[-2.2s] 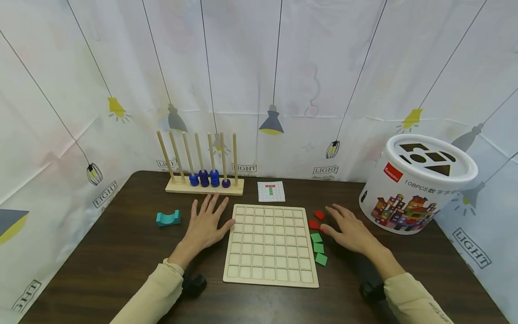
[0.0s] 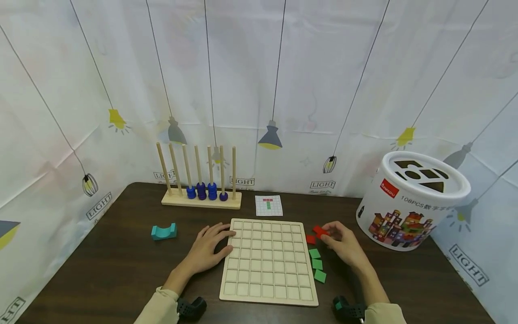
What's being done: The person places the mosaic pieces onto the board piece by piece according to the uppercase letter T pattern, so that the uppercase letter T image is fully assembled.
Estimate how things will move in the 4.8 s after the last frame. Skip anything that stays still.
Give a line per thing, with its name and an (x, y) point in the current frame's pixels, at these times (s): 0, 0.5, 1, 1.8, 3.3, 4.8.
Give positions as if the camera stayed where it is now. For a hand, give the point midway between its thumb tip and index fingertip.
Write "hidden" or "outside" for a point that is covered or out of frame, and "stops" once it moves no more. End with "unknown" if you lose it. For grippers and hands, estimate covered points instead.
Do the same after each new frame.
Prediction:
red square tile: (321, 233) (310, 231) (297, 230) (276, 230) (256, 234) (257, 234)
right hand: (328, 229) (318, 227) (305, 225) (285, 226) (268, 227) (322, 223)

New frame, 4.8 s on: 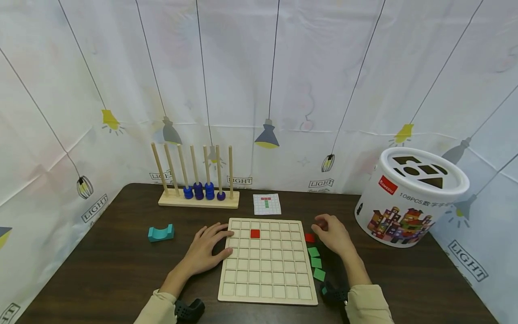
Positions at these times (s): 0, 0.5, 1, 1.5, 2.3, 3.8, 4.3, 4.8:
red square tile: hidden (317, 227) (320, 227) (321, 221) (309, 220) (282, 225) (273, 227) (268, 230)
right hand: (321, 222) (326, 227) (326, 227) (330, 219) (318, 213) (293, 220) (285, 221) (280, 226)

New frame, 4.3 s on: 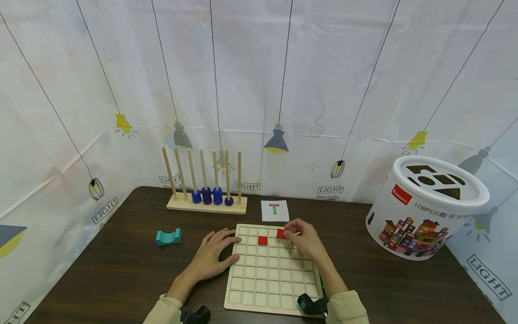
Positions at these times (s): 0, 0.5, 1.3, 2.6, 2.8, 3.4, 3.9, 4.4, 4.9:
red square tile: (281, 234) (276, 238) stops
right hand: (293, 229) (288, 233) (285, 235) (308, 229) (314, 228) (324, 233) (323, 242) (323, 240) (323, 237)

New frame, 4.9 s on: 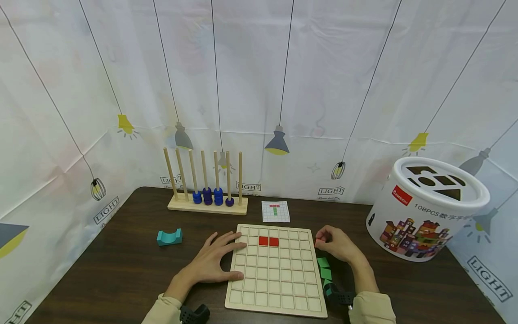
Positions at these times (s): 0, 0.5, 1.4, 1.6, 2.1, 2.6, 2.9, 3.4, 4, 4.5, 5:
red square tile: (318, 241) (318, 239) (302, 237) (298, 237) (293, 238) (291, 239) (289, 239) (286, 239) stops
right hand: (323, 238) (326, 232) (312, 230) (309, 231) (304, 232) (303, 232) (301, 233) (297, 234) (295, 236) (299, 232) (312, 240)

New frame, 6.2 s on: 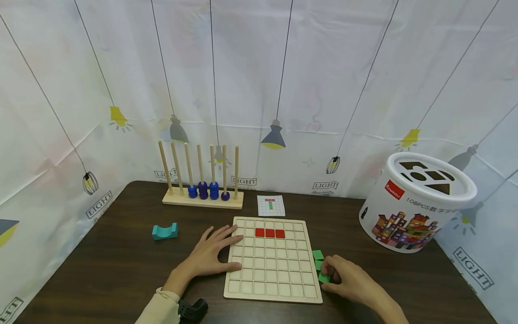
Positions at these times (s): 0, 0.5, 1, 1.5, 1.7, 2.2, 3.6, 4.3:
green square tile: (324, 278) (327, 274) (320, 267) (312, 258) (309, 255) (304, 251) (281, 241) (271, 240)
right hand: (328, 277) (332, 271) (324, 265) (315, 255) (313, 252) (310, 244) (291, 235) (282, 234)

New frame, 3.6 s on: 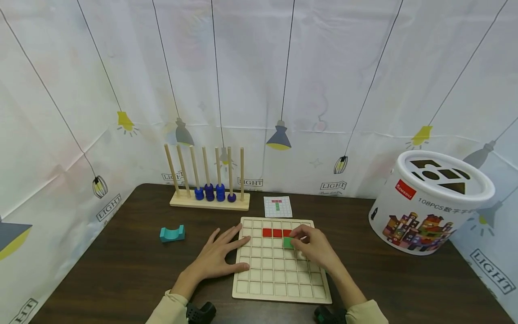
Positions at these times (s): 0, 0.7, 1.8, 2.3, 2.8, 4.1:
green square tile: (288, 243) (279, 242) stops
right hand: (298, 237) (289, 236) (291, 235) (306, 236) (319, 243) (338, 265)

